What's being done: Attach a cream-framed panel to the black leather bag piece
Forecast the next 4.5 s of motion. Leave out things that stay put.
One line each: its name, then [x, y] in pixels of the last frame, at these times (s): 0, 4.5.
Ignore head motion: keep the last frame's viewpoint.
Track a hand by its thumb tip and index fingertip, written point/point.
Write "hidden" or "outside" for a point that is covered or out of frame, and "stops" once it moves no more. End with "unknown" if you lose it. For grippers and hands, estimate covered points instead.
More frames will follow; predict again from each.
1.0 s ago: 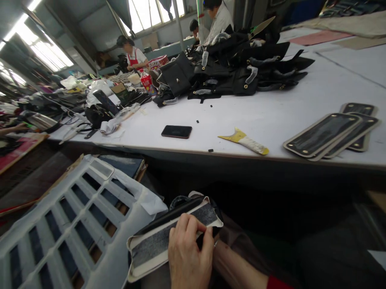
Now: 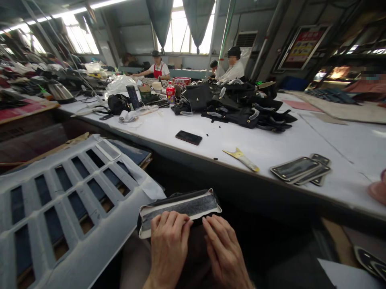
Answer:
black leather bag piece with cream-framed panel: [179, 211] [208, 203]
left hand: [187, 220]/[190, 222] [234, 199]/[221, 215]
right hand: [214, 240]/[204, 222] [223, 191]/[224, 202]

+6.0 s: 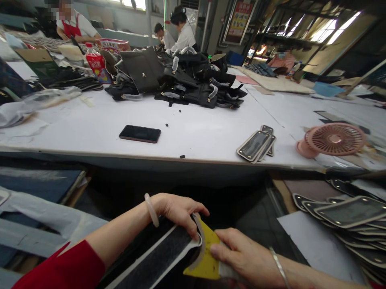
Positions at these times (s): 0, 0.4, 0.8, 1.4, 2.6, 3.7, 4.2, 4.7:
black leather bag piece with cream-framed panel: [154, 261] [159, 255] [164, 249] [150, 259] [158, 267] [157, 262] [165, 256] [170, 251]
yellow forked scraper tool: [206, 255] [203, 254] [196, 249] [181, 246] [194, 199] [180, 201] [198, 213] [193, 210]
left hand: [197, 250]/[210, 216] [195, 245]/[210, 213] [187, 236]/[209, 208] [189, 225]/[196, 187] [185, 217]/[185, 232] [182, 220]/[180, 240] [180, 215]/[178, 199] [181, 215]/[181, 198]
right hand: [208, 250]/[209, 260] [204, 246]/[207, 260] [194, 247]/[196, 261] [181, 241]/[182, 268] [191, 205]/[176, 227] [177, 212]/[182, 214] [197, 215]/[203, 208] [178, 196]/[188, 196]

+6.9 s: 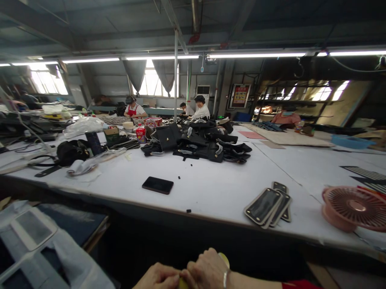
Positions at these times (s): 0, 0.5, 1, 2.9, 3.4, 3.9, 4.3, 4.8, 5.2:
yellow forked scraper tool: [222, 260] [225, 266] [218, 266] outside outside outside outside outside outside
left hand: [181, 278]/outside [179, 282]/outside [176, 285]/[184, 284] unknown
right hand: [185, 272]/[194, 278] [187, 276]/[197, 283] [210, 244]/[206, 281] outside outside outside outside outside outside

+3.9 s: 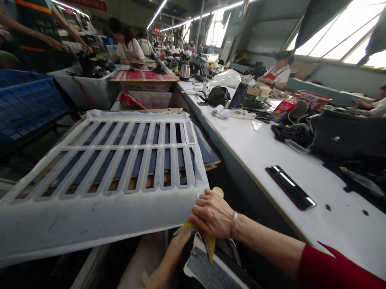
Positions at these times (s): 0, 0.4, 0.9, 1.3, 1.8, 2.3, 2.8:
black leather bag piece with cream-framed panel: [211, 271] [214, 273] [210, 269] [213, 271] [205, 280] [221, 286] [216, 273]
yellow forked scraper tool: [205, 230] [205, 230] [204, 231] [206, 236] [216, 258] [224, 232] [208, 223]
left hand: [192, 223]/[194, 227] [196, 247]/[189, 214] [195, 242]/[198, 241] [197, 241]/[196, 248] [198, 233]/[201, 258] [196, 248]/[208, 247] [192, 240]/[200, 253]
right hand: [189, 218]/[200, 220] [185, 220]/[197, 216] [185, 222]/[197, 218] [187, 224]/[199, 222] [197, 234]/[206, 239] [224, 217]/[213, 229] [196, 234]/[193, 227]

